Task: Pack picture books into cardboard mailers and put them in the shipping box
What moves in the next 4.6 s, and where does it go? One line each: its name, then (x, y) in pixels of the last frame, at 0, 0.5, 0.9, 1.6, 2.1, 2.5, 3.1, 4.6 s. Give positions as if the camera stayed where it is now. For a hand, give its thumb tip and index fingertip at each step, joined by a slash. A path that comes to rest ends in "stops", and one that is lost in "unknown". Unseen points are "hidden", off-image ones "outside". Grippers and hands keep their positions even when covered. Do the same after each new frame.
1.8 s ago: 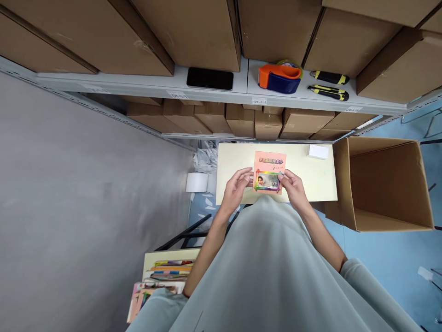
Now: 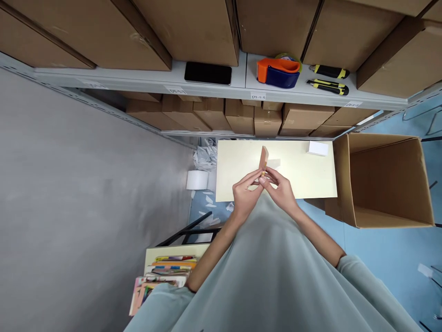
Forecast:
small pink picture book: (263, 162) (270, 175) (269, 176) (265, 175) (264, 174) (264, 172) (266, 174) (260, 172)
left hand: (265, 178)/(265, 172) (259, 177)/(259, 174) (258, 176)/(256, 170) (256, 173)/(252, 180) (251, 170)/(254, 172) (254, 176)/(251, 171) (257, 181)/(257, 179) (251, 177)/(250, 174)
right hand: (262, 177)/(260, 168) (279, 174)/(270, 172) (278, 172)/(274, 160) (274, 175)/(275, 180) (279, 170)/(272, 168) (274, 174)/(276, 164) (276, 171)/(274, 168) (266, 177)/(263, 174)

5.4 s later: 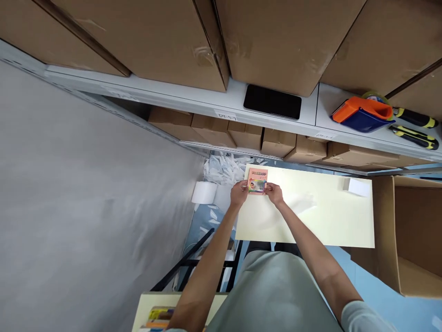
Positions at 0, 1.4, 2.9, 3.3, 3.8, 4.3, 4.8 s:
small pink picture book: (257, 181) (258, 176) (258, 176) (258, 176) (259, 176) (295, 189) (334, 212)
white foam wrap sheet: (287, 208) (299, 206) (299, 210) (295, 210) (306, 208) stops
left hand: (248, 187)/(249, 182) (295, 220)/(292, 211) (285, 218)/(281, 206) (276, 215)/(279, 208) (251, 180)/(250, 178) (289, 192)/(287, 191) (327, 214)/(327, 215)
right hand: (264, 189)/(262, 186) (316, 204)/(317, 209) (327, 211)/(325, 205) (289, 215)/(281, 207) (258, 193)/(255, 188) (300, 193)/(299, 186) (342, 216)/(339, 212)

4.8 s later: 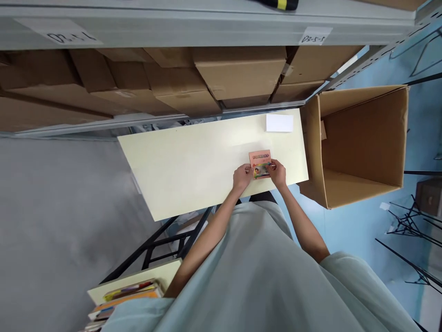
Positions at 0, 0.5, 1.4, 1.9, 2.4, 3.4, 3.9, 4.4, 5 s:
small pink picture book: (260, 164) (261, 160) (260, 160) (241, 159) (243, 163) (243, 161) (238, 165) (219, 167) (212, 172)
white foam wrap sheet: (240, 164) (240, 164) (262, 161) (242, 155) (245, 160) (244, 160) (239, 161) (223, 163) (218, 171)
left hand: (251, 169)/(253, 169) (249, 166)/(252, 164) (255, 167)/(255, 160) (235, 166)/(235, 164) (231, 160)/(236, 166) (234, 164)/(234, 165) (232, 166)/(233, 161) unknown
right hand: (267, 166)/(266, 162) (273, 158)/(272, 158) (269, 158)/(271, 161) (241, 173)/(236, 173) (253, 164)/(251, 160) (250, 162)/(252, 161) (243, 167)/(244, 165) (219, 176)/(218, 172) (222, 170)/(225, 169)

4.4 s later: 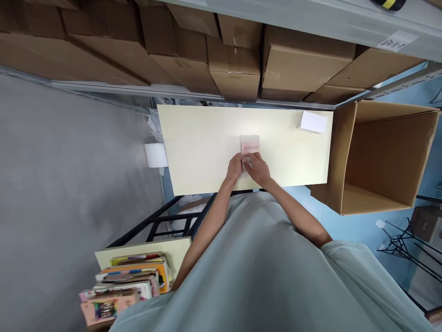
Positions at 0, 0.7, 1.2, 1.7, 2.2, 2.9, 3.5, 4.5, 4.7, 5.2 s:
small pink picture book: (250, 153) (244, 157) (225, 159) (223, 162) (279, 163) (279, 161) (266, 160) stops
white foam wrap sheet: (250, 150) (244, 157) (225, 159) (223, 162) (279, 163) (279, 161) (266, 160) stops
black and yellow utility knife: hidden hidden hidden hidden hidden hidden hidden outside outside (341, 64)
right hand: (247, 162)/(245, 158) (252, 157)/(253, 157) (237, 160)/(239, 157) (227, 162)/(229, 161) (284, 162)/(285, 162) (284, 161)/(279, 158) (273, 159)/(274, 160) (361, 12)/(353, 5) (352, 1)/outside (339, 80)/(338, 57)

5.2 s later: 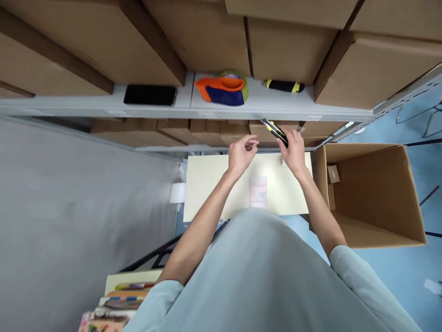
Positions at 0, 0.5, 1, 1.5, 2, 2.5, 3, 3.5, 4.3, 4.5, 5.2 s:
black and yellow utility knife: (276, 132) (260, 190) (250, 188) (248, 188) (248, 188) (248, 188) (248, 187) (248, 188) (247, 199) (246, 212) (265, 214)
left hand: (253, 146)/(257, 138) (238, 190)/(240, 184) (240, 185)/(244, 180) (241, 185)/(243, 181) (241, 186)/(242, 181) (242, 186)/(241, 181) (242, 183)/(241, 182) (241, 188)/(243, 183) (242, 187)/(245, 182) (241, 188)/(245, 182) (250, 187)/(246, 183)
right hand: (279, 139)/(278, 128) (261, 194)/(262, 188) (249, 193)/(252, 187) (248, 194)/(251, 186) (248, 193)/(251, 185) (248, 193)/(252, 185) (248, 193)/(252, 185) (249, 193)/(252, 185) (246, 206)/(249, 197) (249, 222)/(249, 210) (266, 223)/(267, 210)

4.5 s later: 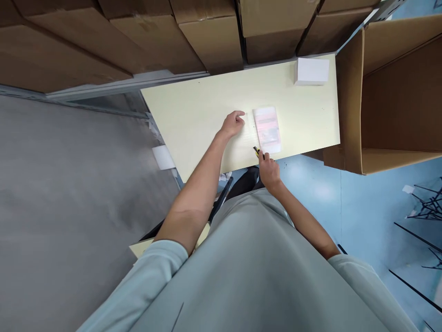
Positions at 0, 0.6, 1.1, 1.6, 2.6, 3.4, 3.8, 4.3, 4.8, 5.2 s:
small pink picture book: (267, 130) (267, 130) (267, 130) (267, 130) (269, 126) (270, 149) (269, 160) (249, 131) (251, 138) (227, 135)
white foam wrap sheet: (267, 130) (267, 130) (267, 130) (267, 130) (269, 126) (271, 148) (269, 159) (249, 131) (250, 138) (227, 135)
black and yellow utility knife: (258, 153) (286, 149) outside outside outside stops
left hand: (241, 125)/(245, 116) (260, 114)/(250, 110) outside unknown
right hand: (264, 163)/(260, 151) (291, 158)/(287, 143) outside outside unknown

